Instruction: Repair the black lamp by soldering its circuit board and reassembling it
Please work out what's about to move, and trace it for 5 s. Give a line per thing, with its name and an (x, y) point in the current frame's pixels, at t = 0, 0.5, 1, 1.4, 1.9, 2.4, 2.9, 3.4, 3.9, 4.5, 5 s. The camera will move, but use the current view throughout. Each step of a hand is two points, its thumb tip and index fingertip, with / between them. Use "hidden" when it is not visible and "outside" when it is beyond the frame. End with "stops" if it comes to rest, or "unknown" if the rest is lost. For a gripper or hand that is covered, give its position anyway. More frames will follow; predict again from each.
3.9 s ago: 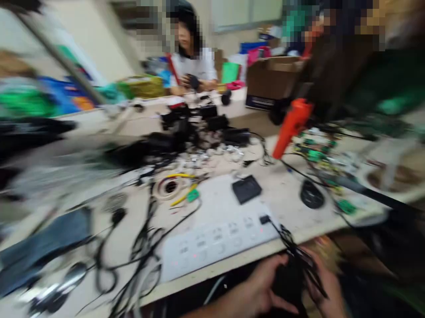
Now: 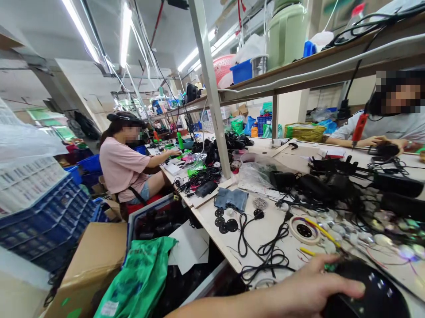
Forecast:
black lamp with power cord: (365, 293) (366, 295) (366, 297) (370, 295) (372, 298) (373, 299) (360, 282) (375, 298) stops

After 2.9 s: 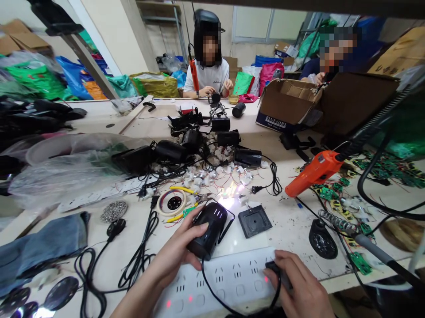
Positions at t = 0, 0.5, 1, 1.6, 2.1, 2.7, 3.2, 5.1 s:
black lamp with power cord: (209, 229) (217, 232) (217, 232) (217, 232) (216, 233) (217, 232) (213, 229) (220, 231)
orange electric screwdriver: (315, 172) (315, 172) (315, 172) (315, 172) (315, 172) (315, 172) (315, 172) (268, 235)
left hand: (208, 224)/(203, 207) (214, 224)/(212, 211) (215, 224)/(212, 210) (214, 225)/(211, 210) (215, 224)/(212, 210) (216, 227)/(213, 224) (207, 229)/(212, 207) (228, 246)/(225, 216)
right hand: (272, 272)/(273, 266) (271, 272)/(273, 266) (271, 272)/(273, 265) (271, 271)/(272, 265) (278, 271)/(273, 265) (240, 233)/(232, 214) (303, 202)/(317, 191) (327, 269)/(228, 219)

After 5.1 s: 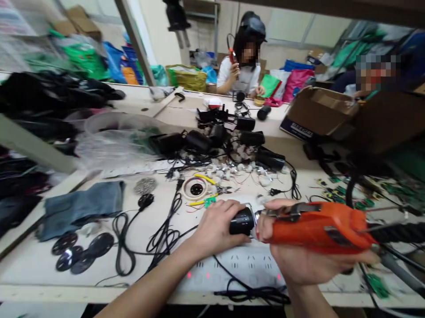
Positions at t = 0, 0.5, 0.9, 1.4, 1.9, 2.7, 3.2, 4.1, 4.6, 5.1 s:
black lamp with power cord: (240, 222) (240, 222) (239, 219) (239, 219) (240, 222) (241, 227) (239, 221) (238, 223) (223, 226) (222, 227)
orange electric screwdriver: (313, 228) (318, 240) (297, 246) (292, 242) (295, 190) (266, 180) (262, 184) (262, 178) (239, 186) (227, 191)
left hand: (247, 237)/(246, 209) (245, 235)/(245, 212) (243, 231)/(243, 210) (244, 233)/(239, 213) (247, 240)/(239, 213) (247, 241)/(240, 212) (247, 238)/(240, 210) (239, 237)/(237, 210) (227, 241)/(219, 212) (227, 242)/(221, 211)
right hand: (394, 260)/(274, 207) (410, 282)/(272, 213) (307, 257)/(251, 224) (300, 250)/(248, 220) (359, 214)/(261, 184) (297, 185)/(241, 181) (294, 187)/(242, 179) (304, 183)/(241, 177) (268, 192)/(212, 186) (253, 198)/(209, 195)

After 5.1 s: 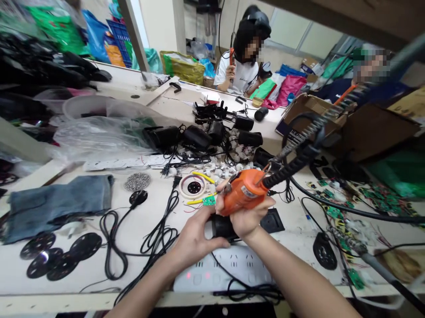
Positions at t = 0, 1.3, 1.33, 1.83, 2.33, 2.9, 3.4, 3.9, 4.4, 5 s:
black lamp with power cord: (224, 226) (232, 228) (234, 227) (240, 226) (239, 223) stops
orange electric screwdriver: (243, 193) (355, 217) (359, 218) (334, 193) (326, 188) (356, 191) (345, 184) (333, 181) (321, 178) (306, 194)
left hand: (229, 242)/(223, 211) (231, 244)/(227, 215) (233, 245)/(228, 215) (241, 237)/(237, 209) (241, 238)/(239, 210) (242, 239)/(240, 209) (243, 234)/(241, 211) (243, 234)/(241, 213) (241, 234)/(240, 218) (242, 237)/(239, 218)

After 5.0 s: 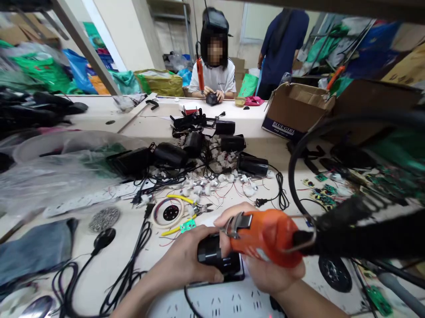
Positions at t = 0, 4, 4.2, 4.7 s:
orange electric screwdriver: (264, 236) (262, 270) (248, 248) (258, 245)
left hand: (220, 277)/(220, 248) (221, 288)/(224, 246) stops
right hand: (281, 248)/(229, 232) (272, 291)/(219, 246) (281, 270)/(212, 243) unknown

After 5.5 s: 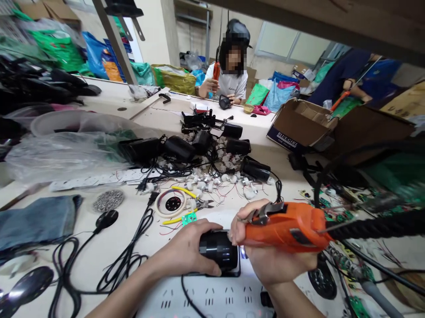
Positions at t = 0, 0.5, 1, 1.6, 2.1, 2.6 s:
orange electric screwdriver: (284, 228) (293, 236) (263, 220) (301, 230) (271, 230) (309, 230)
left hand: (218, 277)/(223, 234) (217, 276)/(222, 237) (219, 272)/(220, 243) (218, 274)/(222, 238) (218, 276)/(222, 242) (216, 274)/(221, 236)
right hand: (324, 240)/(248, 217) (333, 262)/(246, 220) (294, 226)/(233, 216) (349, 252)/(248, 212) (303, 254)/(241, 222) (354, 246)/(257, 210)

